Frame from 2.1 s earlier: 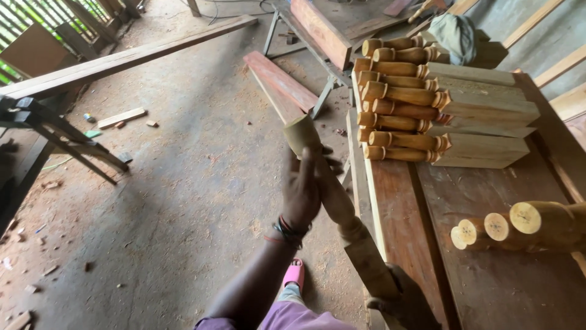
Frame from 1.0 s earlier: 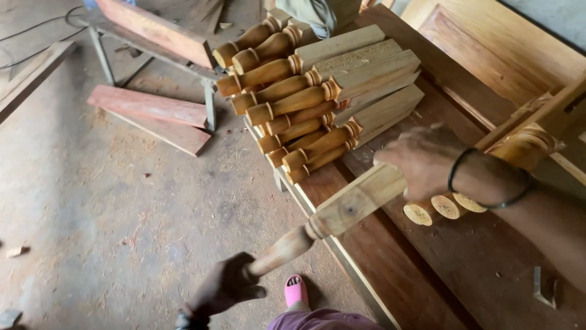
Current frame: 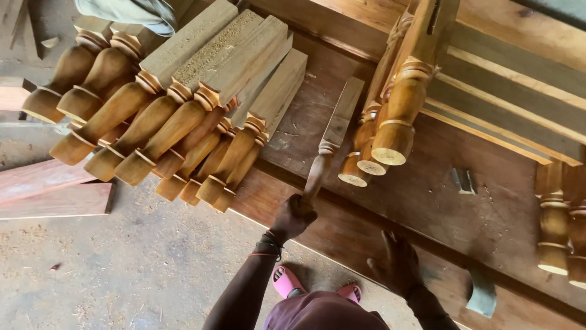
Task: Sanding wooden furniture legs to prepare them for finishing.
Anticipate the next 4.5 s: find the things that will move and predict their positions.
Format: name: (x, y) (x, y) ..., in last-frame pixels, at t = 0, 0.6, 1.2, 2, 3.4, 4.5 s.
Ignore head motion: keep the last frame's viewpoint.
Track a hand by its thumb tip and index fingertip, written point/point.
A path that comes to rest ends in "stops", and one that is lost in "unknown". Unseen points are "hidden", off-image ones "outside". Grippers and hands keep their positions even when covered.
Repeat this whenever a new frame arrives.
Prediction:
glossy turned wooden leg: (207, 97) (207, 97) (207, 97) (221, 93) (292, 84) (407, 244)
left hand: (315, 213)/(308, 205) (285, 218)/(270, 201) (177, 157)/(156, 135) (183, 162)/(151, 152) (229, 85)/(195, 13) (485, 256)/(485, 235)
right hand: (370, 261)/(387, 230) (353, 273)/(385, 222) (349, 270)/(379, 220) (352, 269)/(385, 218) (350, 266)/(380, 217) (470, 315)/(483, 261)

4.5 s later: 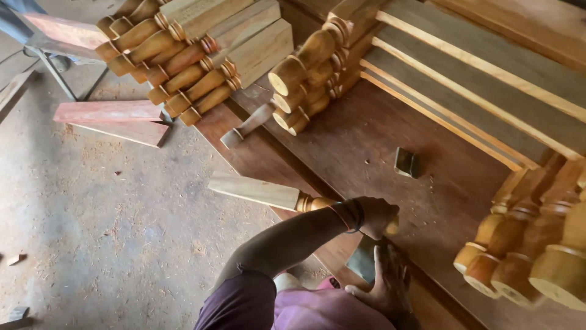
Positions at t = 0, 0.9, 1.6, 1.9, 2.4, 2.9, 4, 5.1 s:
grey-green sandpaper strip: (364, 259) (389, 246) (387, 236) (383, 236) (376, 240) (369, 233) (369, 236) (365, 229)
left hand: (381, 236)/(392, 220) (360, 237)/(363, 211) (348, 234)/(339, 209) (350, 234)/(346, 210) (348, 237)/(346, 215) (340, 229)/(337, 202) (353, 232)/(346, 216) (353, 231)/(347, 214)
right hand: (349, 286)/(380, 242) (418, 265)/(405, 253) (373, 258)/(391, 232) (369, 255)/(388, 229) (373, 242)/(386, 229) (365, 237)/(372, 212) (372, 248)/(370, 224) (360, 253)/(367, 226)

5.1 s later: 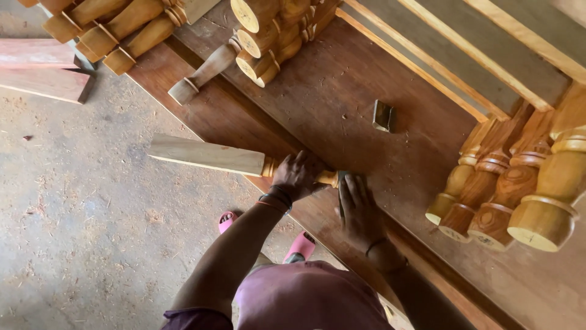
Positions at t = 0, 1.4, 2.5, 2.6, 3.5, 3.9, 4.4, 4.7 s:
grey-green sandpaper strip: (343, 183) (344, 179) (344, 179) (345, 178) (360, 206) (347, 164) (342, 168) (341, 166)
right hand: (336, 208)/(344, 180) (336, 191)/(341, 167) (333, 190)/(341, 164) (335, 200)/(342, 171) (357, 220)/(359, 198) (336, 183)/(344, 158) (336, 180)/(340, 156) (336, 179)/(338, 157)

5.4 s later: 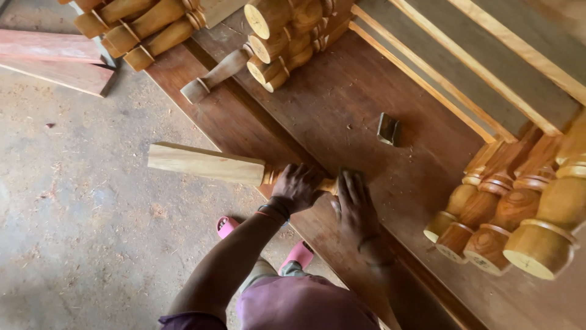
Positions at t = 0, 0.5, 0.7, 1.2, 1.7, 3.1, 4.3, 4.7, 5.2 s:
right hand: (332, 201)/(341, 173) (332, 194)/(339, 169) (334, 198)/(343, 171) (334, 189)/(340, 166) (334, 212)/(340, 183) (334, 190)/(340, 167) (336, 202)/(339, 174) (337, 207)/(341, 179) (337, 212)/(342, 186)

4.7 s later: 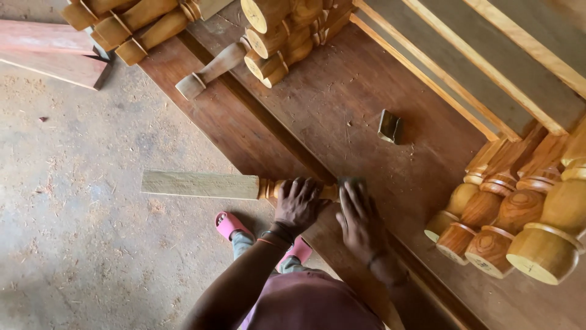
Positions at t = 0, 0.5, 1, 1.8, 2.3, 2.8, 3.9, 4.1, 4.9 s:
grey-green sandpaper strip: (351, 186) (350, 191) (350, 179) (349, 173) (349, 189) (350, 190) (352, 196) (351, 174) (348, 174)
right hand: (338, 215)/(342, 186) (337, 219)/(343, 193) (333, 207)/(339, 181) (337, 195)/(342, 171) (337, 214)/(341, 190) (339, 216)/(342, 193) (335, 220)/(344, 194) (335, 201)/(343, 175) (335, 194)/(342, 170)

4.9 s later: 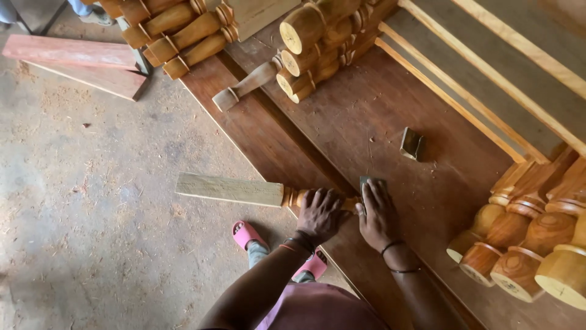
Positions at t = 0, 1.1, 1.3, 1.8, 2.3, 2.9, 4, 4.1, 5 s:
grey-green sandpaper strip: (372, 187) (370, 193) (372, 195) (373, 206) (375, 227) (368, 199) (369, 183) (368, 203) (370, 199)
right hand: (358, 206)/(366, 183) (357, 219)/(363, 194) (357, 218)/(364, 194) (359, 230)/(365, 206) (368, 253)/(372, 227) (357, 221)/(364, 196) (358, 212)/(364, 183) (354, 226)/(363, 201) (355, 229)/(362, 203)

